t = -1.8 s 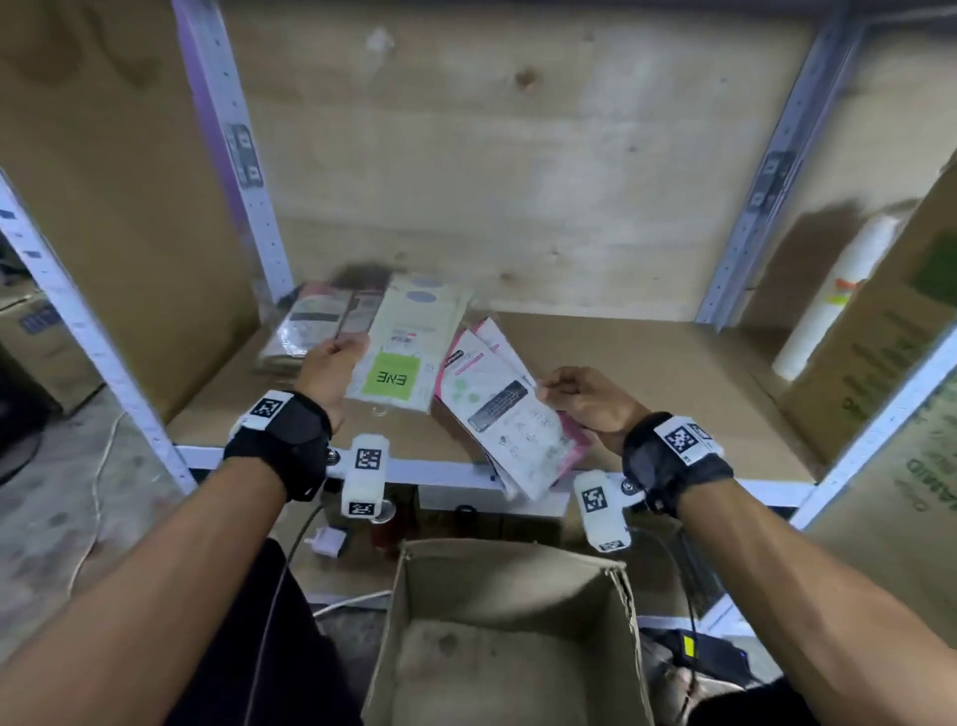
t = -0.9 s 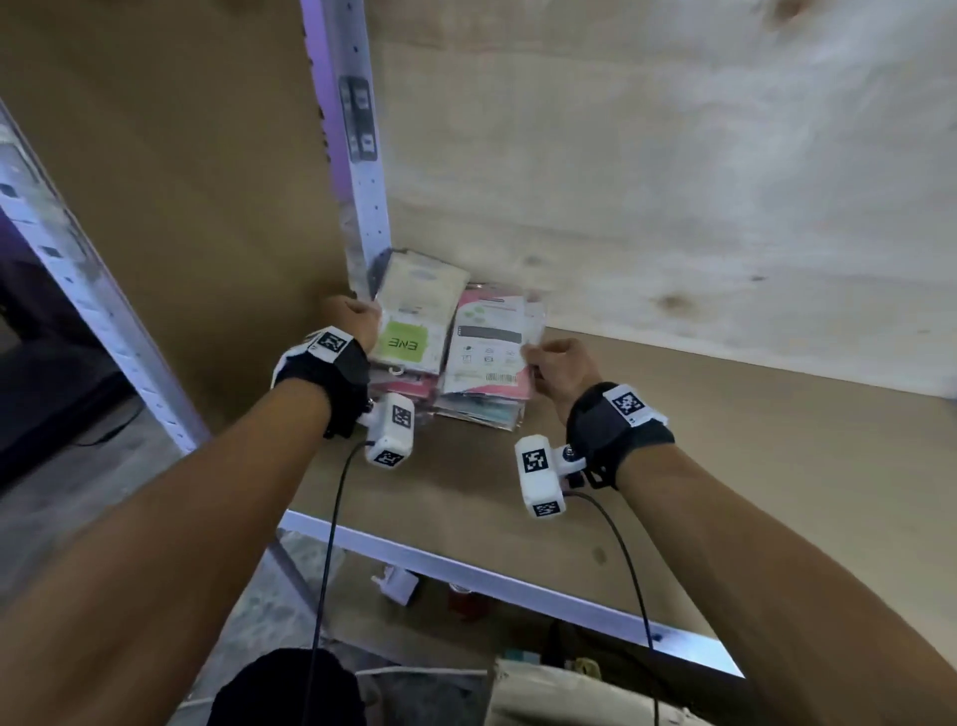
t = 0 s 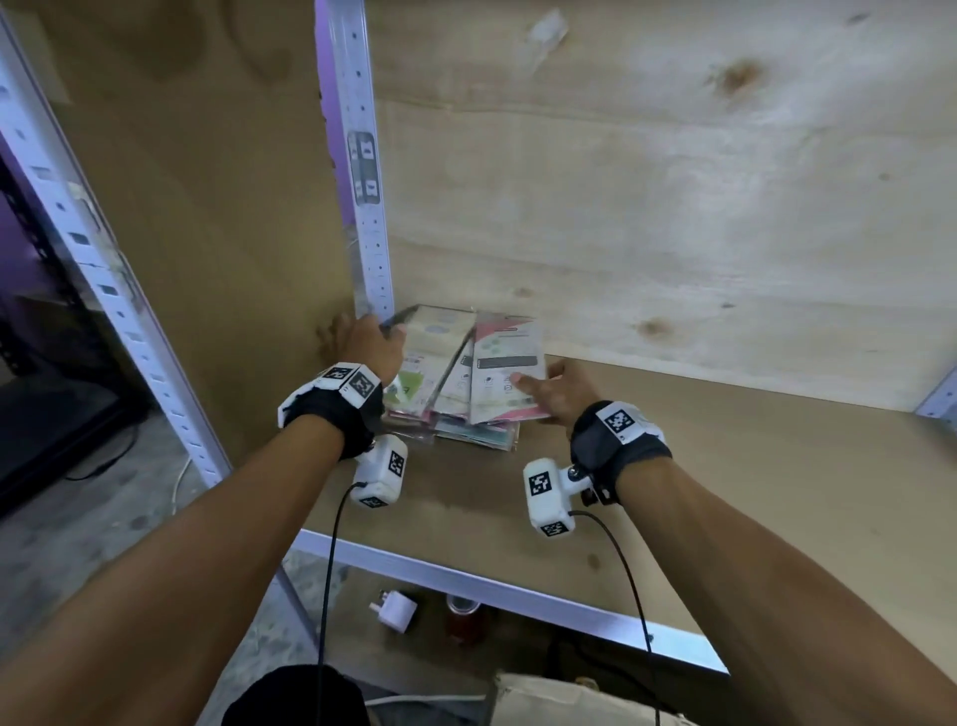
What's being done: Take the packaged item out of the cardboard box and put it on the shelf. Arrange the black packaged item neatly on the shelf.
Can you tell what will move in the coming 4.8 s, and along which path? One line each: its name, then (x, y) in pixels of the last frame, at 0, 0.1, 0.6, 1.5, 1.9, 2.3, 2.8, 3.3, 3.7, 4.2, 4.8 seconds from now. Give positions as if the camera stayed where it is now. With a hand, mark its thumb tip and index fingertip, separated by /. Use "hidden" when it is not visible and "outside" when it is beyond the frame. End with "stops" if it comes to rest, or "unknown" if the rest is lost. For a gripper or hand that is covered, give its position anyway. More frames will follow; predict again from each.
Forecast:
pink packet of black stockings: (507, 368) (527, 368) (662, 415) (677, 448) (696, 466) (694, 482) (692, 475) (710, 441) (712, 463) (755, 466) (890, 477)
left hand: (397, 326)/(378, 326) (422, 316)/(408, 310) (635, 382)/(635, 365) (650, 413)/(652, 408) (662, 409)/(656, 404) (639, 378)/(627, 400) (626, 373)/(630, 409) (726, 471)/(702, 469) (715, 494)/(688, 475) (763, 502)/(742, 483) (913, 502)/(893, 495)
right hand: (508, 376)/(536, 379) (535, 378)/(552, 380) (697, 421)/(713, 418) (785, 453)/(782, 438) (782, 491)/(763, 466) (790, 509)/(768, 489) (787, 504)/(761, 481) (759, 476)/(767, 467) (757, 501)/(772, 496) (802, 499)/(805, 479) outside

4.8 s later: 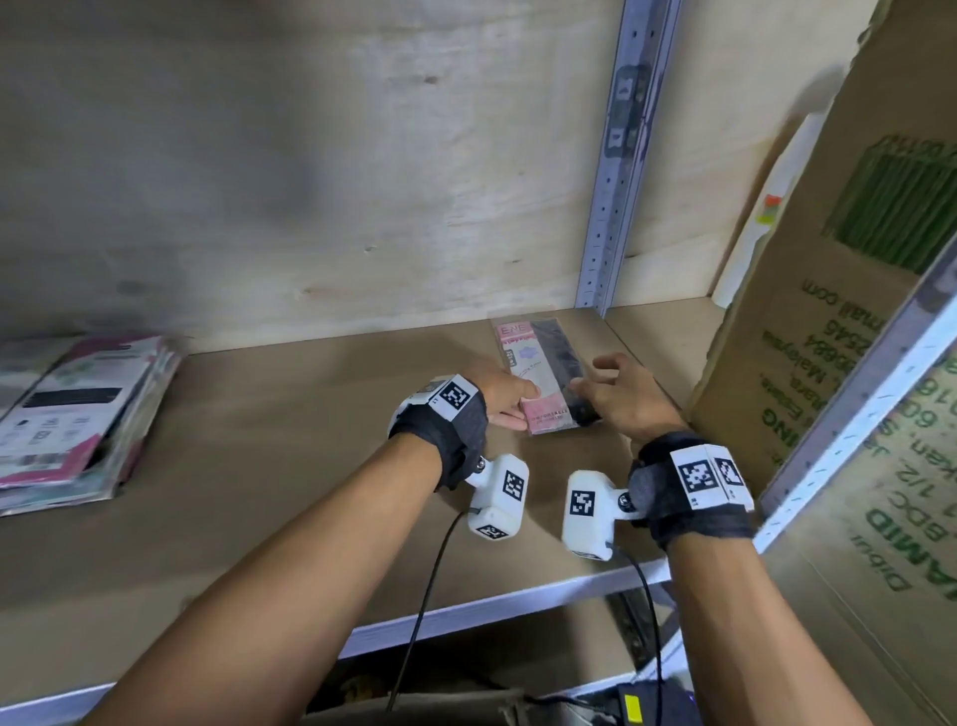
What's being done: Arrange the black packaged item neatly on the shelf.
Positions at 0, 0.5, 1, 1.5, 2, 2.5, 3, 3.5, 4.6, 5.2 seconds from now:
pink packet of black stockings: (69, 409) (69, 409) (69, 409) (69, 407) (148, 419) (262, 412) (350, 461) (328, 473) (340, 446) (356, 405)
left hand: (537, 397)/(533, 393) (482, 396)/(477, 393) (170, 389)/(172, 399) outside (20, 423)/(18, 431) (160, 375)/(182, 394) (274, 427)/(291, 426) (202, 380)/(222, 403) (142, 350)/(211, 382) (323, 474)/(323, 455)
right hand: (569, 381)/(593, 363) (559, 369)/(557, 364) (298, 422)/(296, 428) (23, 409)/(86, 414) (154, 456)/(169, 436) (273, 486)/(250, 438) (356, 462)/(359, 449) (335, 475)/(336, 456) (367, 431)/(365, 446) (363, 454)/(363, 424)

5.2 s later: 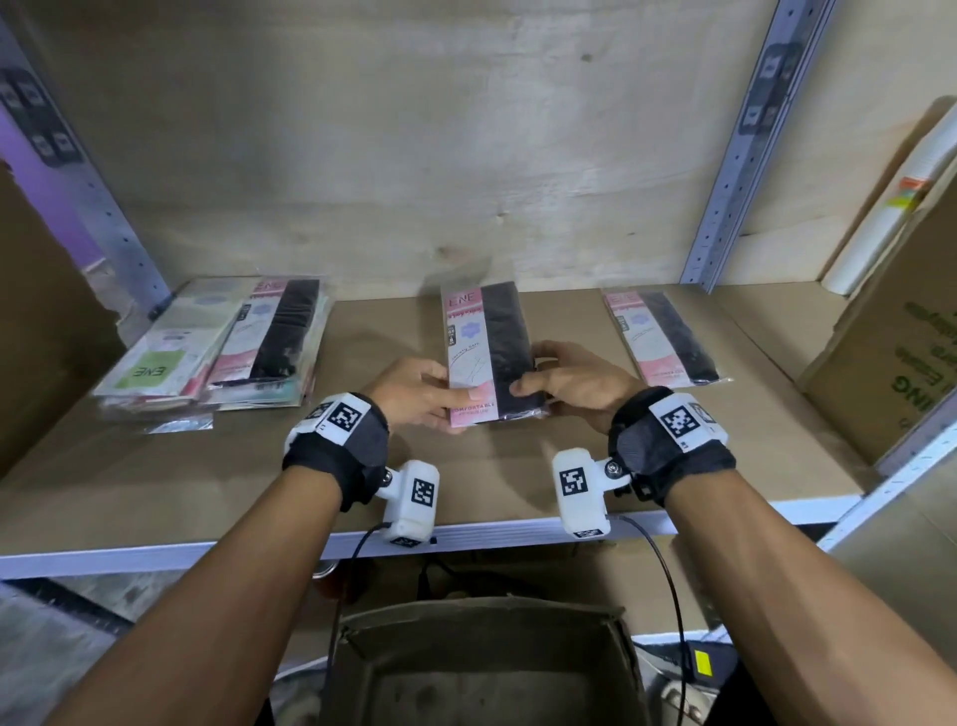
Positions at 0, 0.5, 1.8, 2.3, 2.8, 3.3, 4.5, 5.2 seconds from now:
pink packet of black stockings: (489, 352) (561, 321) (655, 335) (662, 328) stops
pink packet of black stockings: (269, 331) (269, 331) (269, 331) (269, 331) (269, 331) (284, 343) (509, 416) (488, 406)
left hand: (479, 400)/(471, 388) (564, 361)/(548, 350) (617, 323)/(596, 347) (381, 340)/(385, 352) (218, 337)/(225, 353) (194, 337)/(210, 347) (428, 306)/(419, 352) (393, 300)/(415, 331)
right hand: (512, 387)/(509, 363) (604, 352)/(620, 329) (697, 319)/(696, 310) (492, 359)/(486, 363) (305, 336)/(316, 347) (286, 370)/(315, 375) (546, 406)/(540, 410) (544, 396)/(533, 404)

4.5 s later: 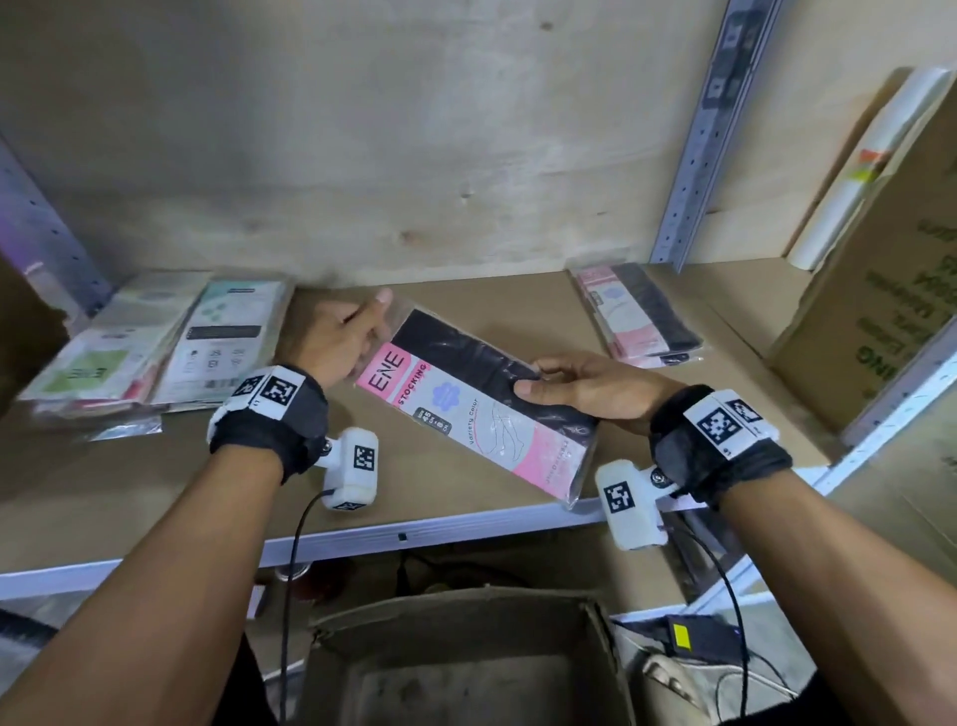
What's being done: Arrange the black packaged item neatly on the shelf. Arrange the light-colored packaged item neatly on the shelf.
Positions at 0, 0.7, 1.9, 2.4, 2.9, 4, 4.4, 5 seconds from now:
pink packet of black stockings: (478, 403) (456, 393) (547, 293) (633, 287) (636, 302) stops
light blue packet of beige stockings: (221, 340) (221, 340) (221, 340) (221, 340) (221, 340) (221, 340) (221, 340) (319, 354)
left hand: (388, 291)/(382, 340) (349, 285)/(376, 318) (536, 328)/(516, 309) (634, 323)/(621, 305) (640, 335)/(620, 317) (204, 304)/(211, 312) (130, 300)/(138, 305) (253, 307)/(247, 316)
right hand: (515, 391)/(510, 395) (513, 380)/(503, 390) (581, 330)/(593, 311) (676, 310)/(685, 302) (678, 324)/(686, 318) (373, 338)/(367, 340) (211, 341)/(232, 340) (341, 357)/(344, 344)

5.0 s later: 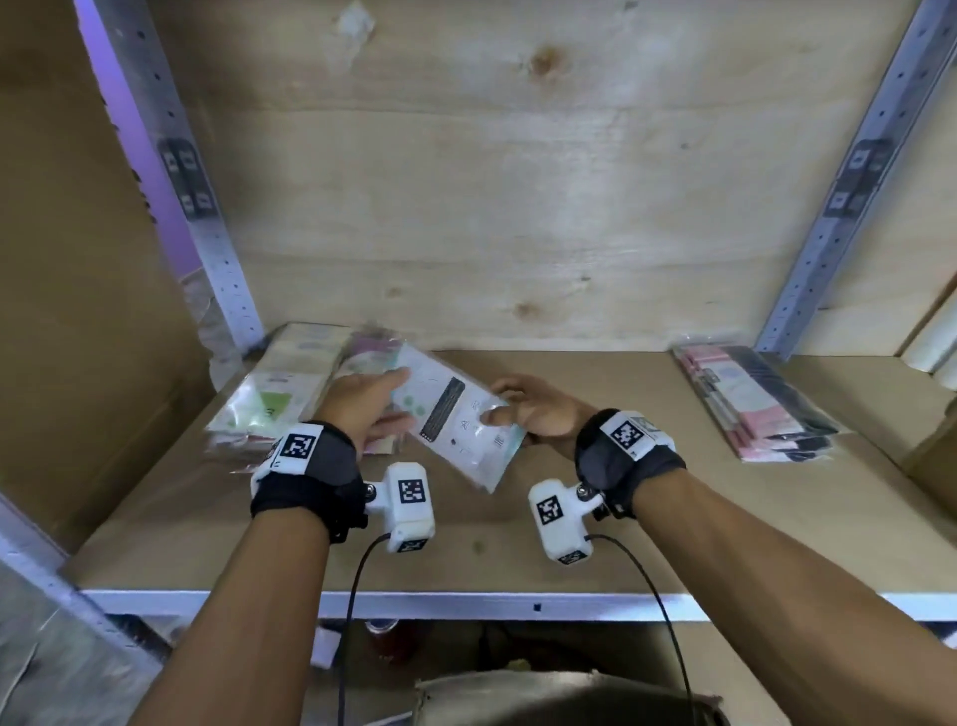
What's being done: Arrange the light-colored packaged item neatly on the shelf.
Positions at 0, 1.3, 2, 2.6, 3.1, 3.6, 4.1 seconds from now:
light blue packet of beige stockings: (452, 415) (586, 477) (562, 461) (593, 420) (611, 437) (644, 415) (657, 407)
left hand: (410, 368)/(398, 375) (505, 397)/(506, 411) (477, 377)/(486, 401) (596, 451)/(578, 444) (595, 453)/(563, 427) (638, 426)/(606, 404) (656, 415)/(632, 398)
right hand: (481, 422)/(485, 409) (634, 474)/(625, 459) (618, 462)/(607, 453) (634, 434)/(636, 426) (651, 449)/(653, 443) (674, 431)/(670, 419) (681, 426)/(677, 412)

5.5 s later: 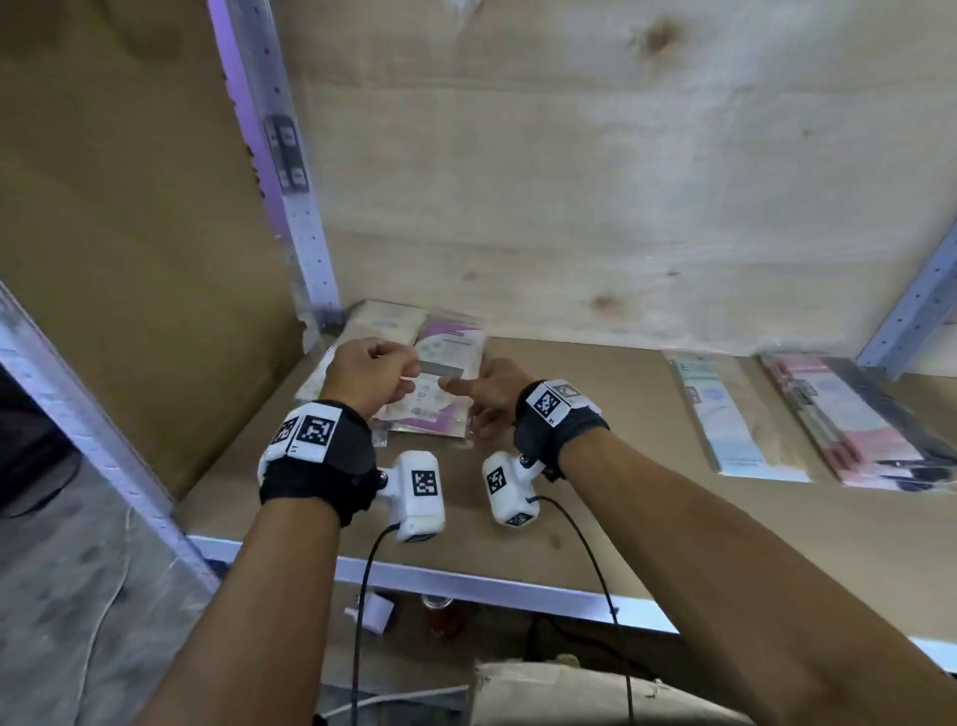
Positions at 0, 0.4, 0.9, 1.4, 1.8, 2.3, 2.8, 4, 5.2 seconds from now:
purple packet of beige stockings: (441, 374) (456, 391) (546, 429) (608, 399) (655, 435) (643, 451) (631, 451) (672, 410) (738, 414)
left hand: (415, 351)/(417, 358) (421, 362)/(422, 371) (520, 417)/(507, 412) (607, 377)/(606, 376) (637, 405)/(635, 396) (560, 354)/(558, 385) (562, 354)/(571, 385) (655, 405)/(627, 407) (730, 456)/(698, 424)
right hand: (439, 386)/(459, 387) (487, 431)/(497, 427) (599, 440)/(604, 431) (665, 444)/(662, 433) (712, 461)/(704, 448) (703, 465)/(698, 446) (698, 467)/(683, 450) (738, 427)/(731, 411) (791, 448)/(796, 436)

